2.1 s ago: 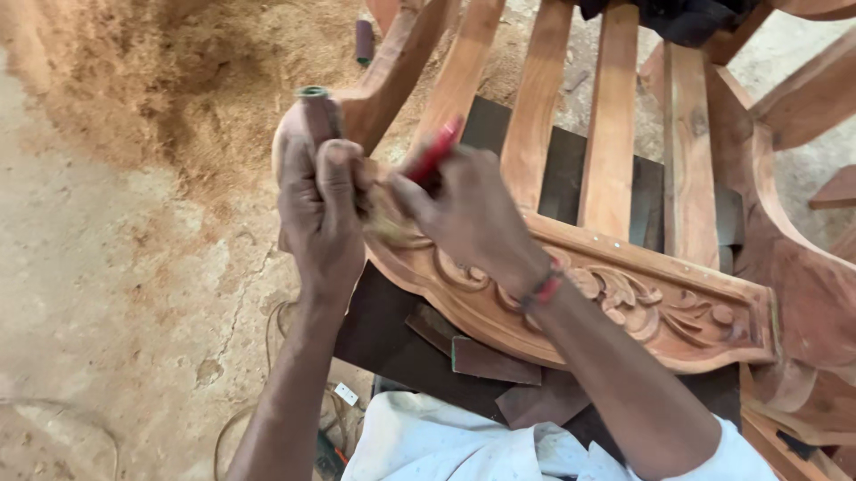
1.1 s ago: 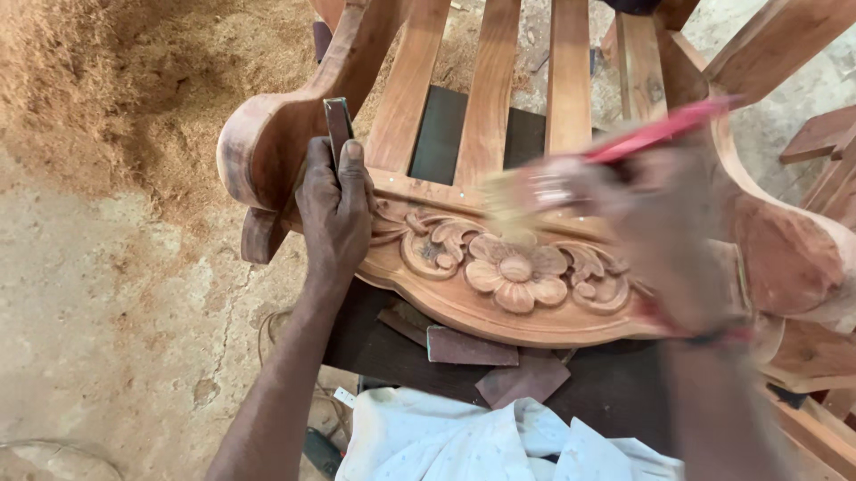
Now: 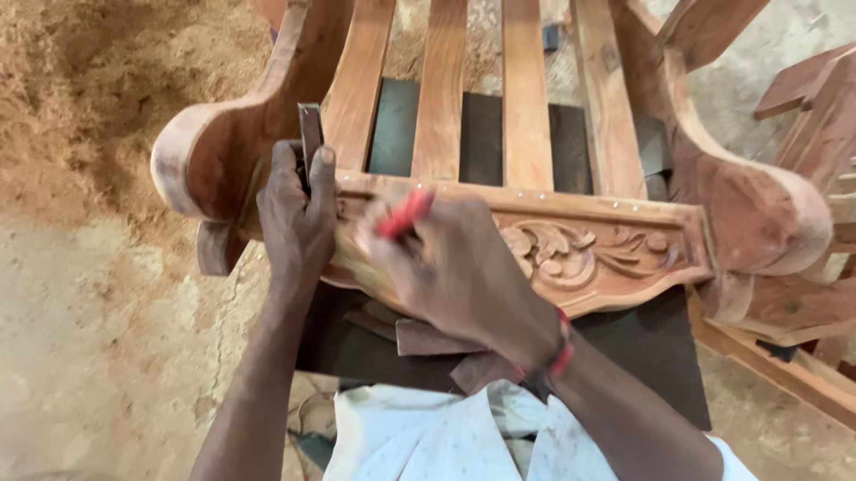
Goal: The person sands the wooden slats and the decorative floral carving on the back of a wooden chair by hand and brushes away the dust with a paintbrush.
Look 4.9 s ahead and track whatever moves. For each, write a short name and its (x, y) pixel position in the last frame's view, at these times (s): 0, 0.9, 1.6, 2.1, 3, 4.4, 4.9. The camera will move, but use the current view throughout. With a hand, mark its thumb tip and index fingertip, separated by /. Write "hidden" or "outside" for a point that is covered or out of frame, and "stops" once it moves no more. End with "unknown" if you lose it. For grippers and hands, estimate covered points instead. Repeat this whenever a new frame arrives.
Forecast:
red-handled paintbrush: (388, 230) (601, 237) (667, 180) (560, 191) (699, 186) (696, 186) (677, 188)
long folded sandpaper strip: (312, 135) (366, 180) (455, 309) (446, 296) (459, 300) stops
left hand: (324, 146)/(316, 163) (380, 185)/(367, 175) (466, 317)/(466, 282) (459, 310)/(464, 265) (485, 296)/(473, 250) (548, 252)/(546, 169) (544, 249)/(545, 169)
right hand: (375, 242)/(385, 245) (584, 243)/(590, 238) (654, 183)/(642, 189) (547, 187)/(544, 189) (673, 199)/(663, 196) (693, 181)/(695, 188) (682, 184)/(696, 203)

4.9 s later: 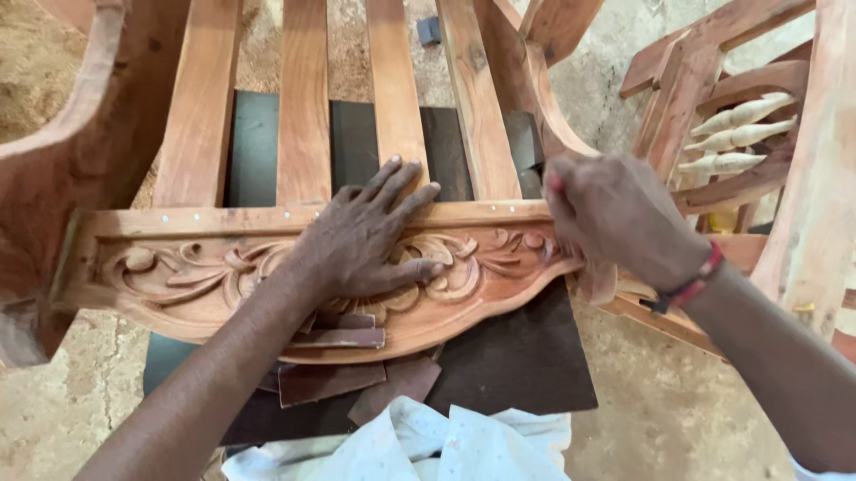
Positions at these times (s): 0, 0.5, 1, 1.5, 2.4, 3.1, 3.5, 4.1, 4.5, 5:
red-handled paintbrush: (556, 194) (585, 162) (746, 303) (563, 238) (610, 122) (587, 122) (500, 146) (511, 147) (469, 161) (334, 73)
left hand: (438, 271)/(430, 183) (442, 270)/(435, 182) (448, 262)/(444, 178) (499, 256)/(528, 187) (482, 167)/(477, 149) (499, 127)/(508, 120) (519, 204)/(516, 201) (452, 109)/(452, 96) (472, 163)/(455, 156) (387, 130)/(388, 118)
right hand: (561, 189)/(575, 207) (578, 158)/(582, 174) (741, 289)/(749, 289) (573, 253)/(571, 244) (571, 128)/(563, 134) (558, 121)/(555, 118) (502, 118)/(496, 121) (431, 176)/(421, 147) (489, 167)/(449, 137) (558, 127)/(489, 112)

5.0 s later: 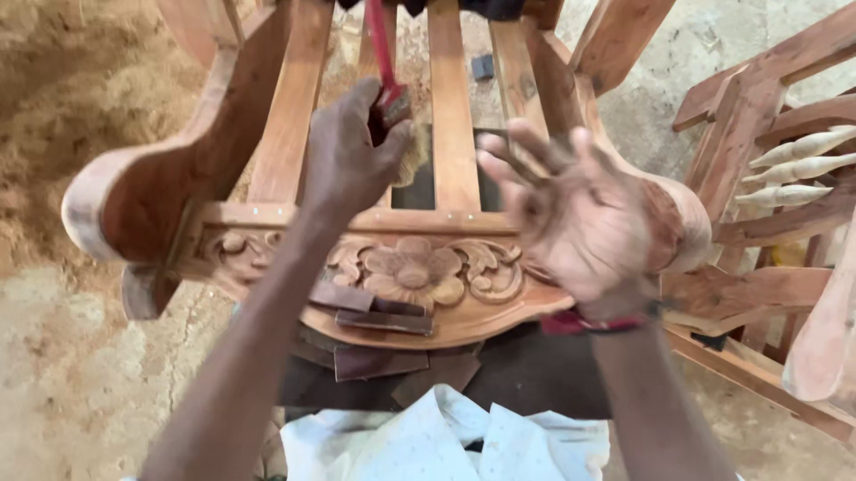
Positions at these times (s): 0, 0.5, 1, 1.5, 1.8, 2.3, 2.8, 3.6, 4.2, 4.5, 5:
red-handled paintbrush: (391, 94) (653, 120) (573, 116) (518, 98) (576, 120) (523, 20) (514, 0) (446, 130) (406, 190) (386, 151) (390, 102)
left hand: (431, 141)/(433, 131) (459, 225)/(444, 194) (426, 252)/(412, 225) (429, 264)/(415, 215) (442, 248)/(418, 208) (457, 220)/(422, 193) (453, 220)/(420, 192) (390, 175)/(381, 133) (355, 150)/(356, 128) (317, 177)/(316, 164) (291, 128)/(278, 123)
right hand: (578, 140)/(518, 126) (634, 133)/(638, 129) (570, 103)/(574, 100) (513, 114)/(517, 108) (559, 136)/(563, 136) (518, 28)/(523, 27) (501, 27)/(505, 24) (457, 125)/(462, 127) (406, 191)/(414, 192) (384, 143)/(389, 135) (392, 100)/(392, 97)

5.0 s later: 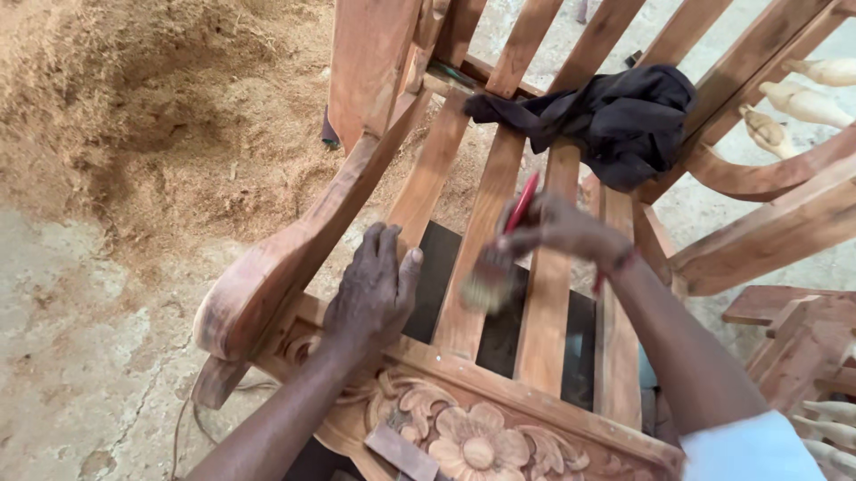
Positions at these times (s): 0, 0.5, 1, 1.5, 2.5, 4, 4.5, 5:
red-handled paintbrush: (506, 240) (426, 256) (440, 167) (485, 126) (634, 394) (632, 420) outside (463, 446)
left hand: (414, 251)/(396, 228) (379, 228)/(370, 195) (398, 228)/(383, 201) (403, 231)/(383, 203) (407, 377)/(398, 322) (436, 408)/(436, 319) outside/(465, 378) (419, 375)/(421, 329)
right hand: (509, 242)/(509, 236) (430, 248)/(432, 244) (452, 149)/(450, 146) (483, 122)/(486, 120) (628, 391)/(636, 395) (624, 428)/(631, 428) outside (461, 461)/(464, 464)

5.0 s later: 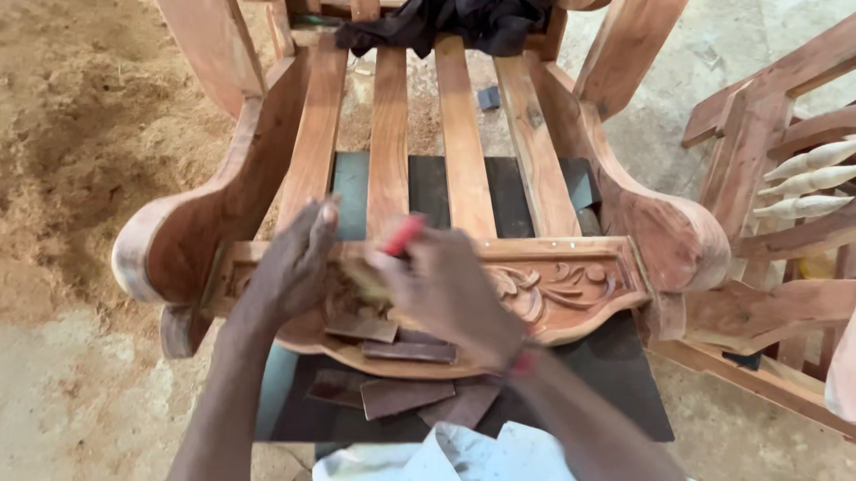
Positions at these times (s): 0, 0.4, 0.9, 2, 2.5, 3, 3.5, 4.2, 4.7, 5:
red-handled paintbrush: (388, 251) (537, 257) (514, 280) (550, 227) (590, 206) (482, 203) (281, 248) (416, 392) (398, 378) (398, 378)
long folded sandpaper strip: (408, 351) (408, 351) (402, 320) (392, 315) (347, 325) (348, 317) (333, 312) (353, 312) (374, 318) (374, 318)
small light folded sandpaper: (361, 327) (361, 327) hidden hidden (373, 300) (379, 294) (369, 291) (354, 287) (372, 276) (358, 276)
left hand: (333, 218)/(338, 202) (380, 272)/(364, 219) (403, 340)/(405, 308) (394, 335)/(388, 306) (347, 338)/(349, 307) (352, 325)/(349, 295) (279, 286)/(229, 231) (410, 408)/(390, 356) (356, 319)/(348, 295) (343, 293)/(334, 264)
right hand: (388, 260)/(400, 269) (540, 261)/(553, 259) (537, 264)/(535, 262) (542, 233)/(539, 229) (555, 209)/(565, 210) (494, 189)/(487, 192) (291, 244)/(282, 249) (367, 297)/(351, 280) (377, 297)/(365, 268) (383, 290)/(374, 265)

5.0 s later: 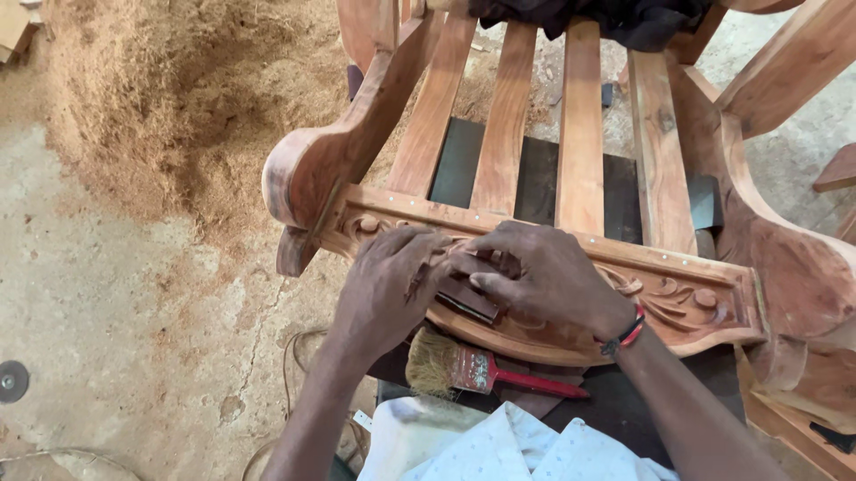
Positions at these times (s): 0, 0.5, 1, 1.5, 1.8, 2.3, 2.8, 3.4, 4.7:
small light folded sandpaper: (452, 257) (496, 252) hidden hidden hidden hidden hidden (474, 183) (512, 127)
left hand: (446, 269)/(440, 239) (490, 228)/(490, 209) (490, 224)/(498, 213) (522, 216)/(513, 172) (527, 209)/(501, 167) (524, 260)/(488, 225) (551, 215)/(507, 156) (558, 230)/(507, 170) (546, 238)/(510, 186)
right hand: (481, 276)/(474, 249) (513, 240)/(508, 249) (551, 154)/(553, 147) (549, 142)/(553, 147) (550, 139)/(554, 146) (552, 133)/(556, 142) (553, 135)/(553, 144) (554, 128)/(555, 145) (561, 127)/(559, 144)

